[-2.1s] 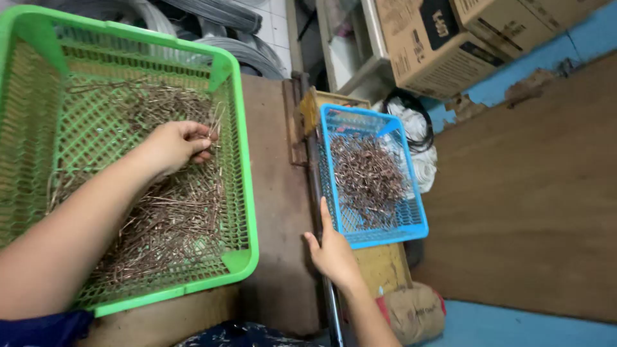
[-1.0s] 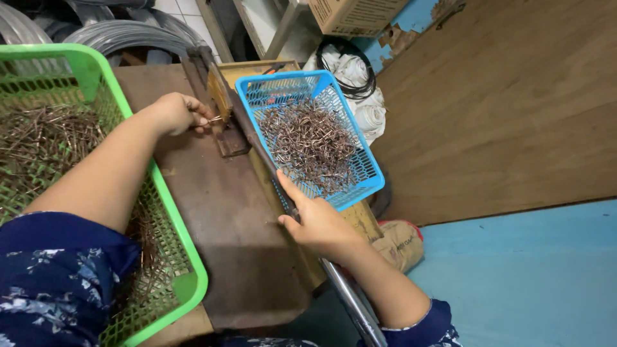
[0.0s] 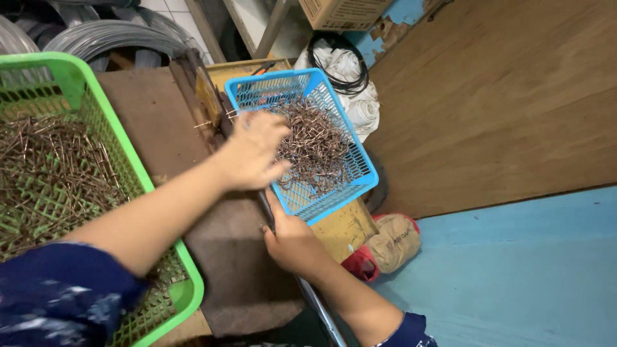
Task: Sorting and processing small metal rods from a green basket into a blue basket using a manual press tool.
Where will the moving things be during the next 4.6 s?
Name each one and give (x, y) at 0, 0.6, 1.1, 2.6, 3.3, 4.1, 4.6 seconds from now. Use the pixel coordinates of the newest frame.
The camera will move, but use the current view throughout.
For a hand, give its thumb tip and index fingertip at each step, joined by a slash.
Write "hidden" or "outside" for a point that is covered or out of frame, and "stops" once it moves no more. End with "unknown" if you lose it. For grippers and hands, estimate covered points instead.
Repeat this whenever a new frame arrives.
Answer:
left hand: (287, 166)/(287, 134) (304, 182)/(301, 151) (299, 181)/(302, 152) (273, 161)/(270, 152) (198, 129)/(197, 126) (198, 131)/(198, 128) (201, 130)/(202, 127)
right hand: (265, 230)/(269, 189) (266, 228)/(273, 196) (268, 225)/(274, 202) (268, 228)/(273, 191) stops

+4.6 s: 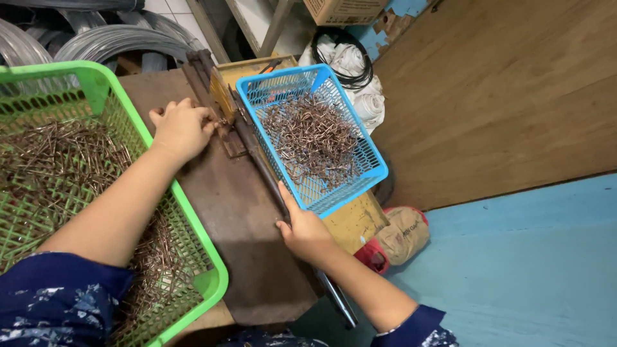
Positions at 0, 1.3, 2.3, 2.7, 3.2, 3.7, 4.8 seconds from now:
metal press lever: (276, 193) (272, 190) (278, 186) stops
left hand: (210, 126)/(211, 123) (222, 108)/(210, 82) (217, 157)/(221, 148) (130, 176)/(96, 150) (138, 202)/(104, 178) (130, 203)/(128, 195) (128, 182)/(131, 173)
right hand: (279, 226)/(280, 184) (275, 223)/(278, 184) (279, 212)/(284, 176) (281, 207)/(285, 171) (281, 207)/(283, 173) (283, 208)/(286, 175) (283, 208)/(285, 178)

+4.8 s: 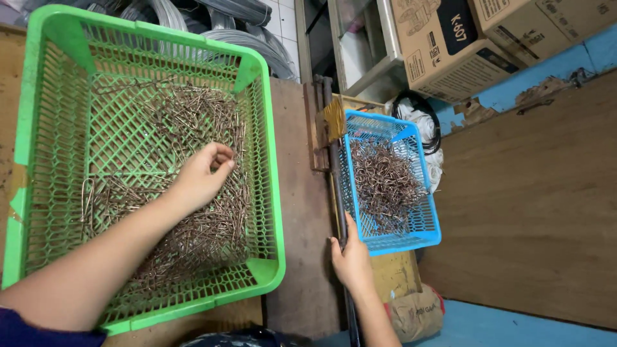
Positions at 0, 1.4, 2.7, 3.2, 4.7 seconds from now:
metal press lever: (340, 218) (358, 217) (353, 217) (353, 215) (342, 217)
U-shaped copper rod: (228, 161) (298, 134) (307, 132) (316, 135) hidden
left hand: (232, 164)/(234, 157) (290, 140)/(290, 133) (307, 131)/(301, 116) (311, 138)/(300, 134) (378, 215)/(382, 188)
right hand: (334, 240)/(346, 214) (347, 242)/(363, 204) (347, 245)/(358, 212) (345, 241)/(358, 205) (342, 246)/(348, 225)

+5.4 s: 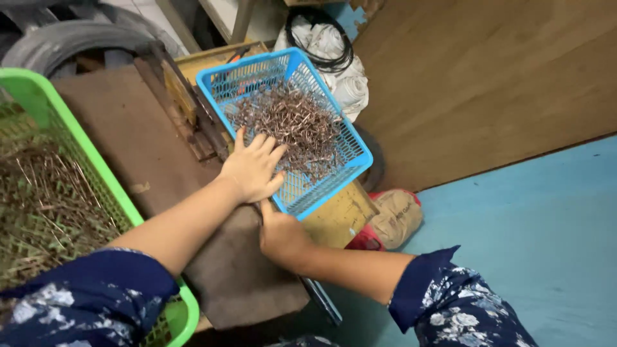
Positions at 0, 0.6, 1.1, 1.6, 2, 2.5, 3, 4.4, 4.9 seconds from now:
metal press lever: (255, 199) (254, 197) (251, 199) (263, 174) (259, 181) (252, 197) (249, 198) (259, 190) (258, 190)
U-shaped copper rod: hidden hidden hidden (193, 135) (182, 171) hidden hidden hidden hidden
left hand: (282, 175)/(284, 148) (285, 176)/(285, 145) (176, 124)/(171, 126) (175, 137)/(181, 139) (153, 178)/(154, 169) (172, 99)/(159, 55) (170, 176)/(174, 160) (128, 273)/(100, 231) (119, 252)/(112, 238)
right hand: (267, 226)/(263, 202) (261, 228)/(258, 198) (265, 233)/(255, 189) (275, 211)/(259, 154) (272, 220)/(261, 167) (262, 233)/(257, 188) (262, 232)/(257, 190) (265, 218)/(264, 178) (265, 220)/(262, 180)

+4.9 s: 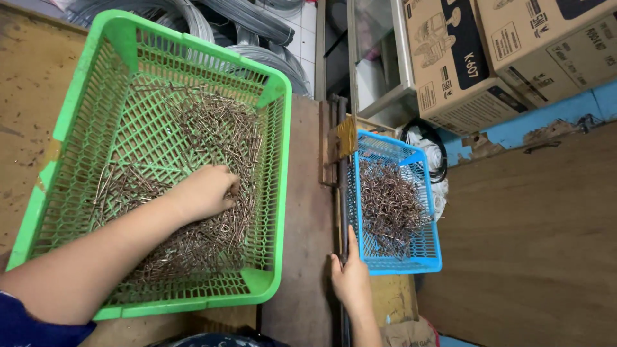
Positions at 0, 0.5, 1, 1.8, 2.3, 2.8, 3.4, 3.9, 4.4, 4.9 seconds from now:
metal press lever: (344, 231) (344, 231) (344, 233) (346, 236) (347, 242) (372, 239) (365, 238) (359, 239) stops
U-shaped copper rod: (234, 193) (236, 149) (223, 137) (226, 153) (296, 162) (321, 155) (321, 154) (326, 155) (336, 157) hidden
left hand: (234, 208)/(234, 196) (241, 154)/(237, 149) (227, 139)/(229, 136) (216, 149)/(228, 144) (285, 169)/(288, 158) (312, 156)/(313, 151) (320, 149)/(315, 134) (324, 150)/(322, 138) (328, 154)/(323, 157) (365, 180)/(370, 175)
right hand: (335, 257)/(351, 226) (333, 257)/(351, 225) (333, 259)/(351, 228) (335, 260)/(353, 228) (338, 266)/(353, 233) (362, 268)/(375, 227) (356, 269)/(368, 232) (352, 268)/(362, 234) stops

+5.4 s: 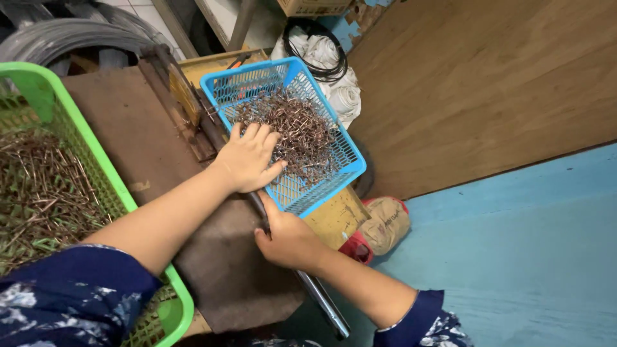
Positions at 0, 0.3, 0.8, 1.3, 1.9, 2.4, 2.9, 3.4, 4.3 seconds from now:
metal press lever: (254, 198) (254, 196) (251, 197) (252, 197) (251, 198) (250, 194) (252, 199) (267, 175) (254, 197)
U-shaped copper rod: hidden hidden hidden hidden hidden hidden (192, 124) (196, 142) hidden
left hand: (283, 166)/(276, 138) (284, 166)/(276, 138) (284, 169)/(274, 145) (277, 167)/(277, 140) (278, 171)/(275, 142) (180, 134)/(162, 120) (178, 128)/(177, 128) (186, 144)/(184, 142) (193, 129)/(143, 45)
right hand: (256, 231)/(258, 195) (256, 229)/(261, 196) (260, 228)/(261, 199) (264, 226)/(262, 198) (260, 225)/(262, 199) (254, 227)/(255, 187) (257, 233)/(258, 189) (271, 213)/(271, 154) (255, 228)/(261, 188)

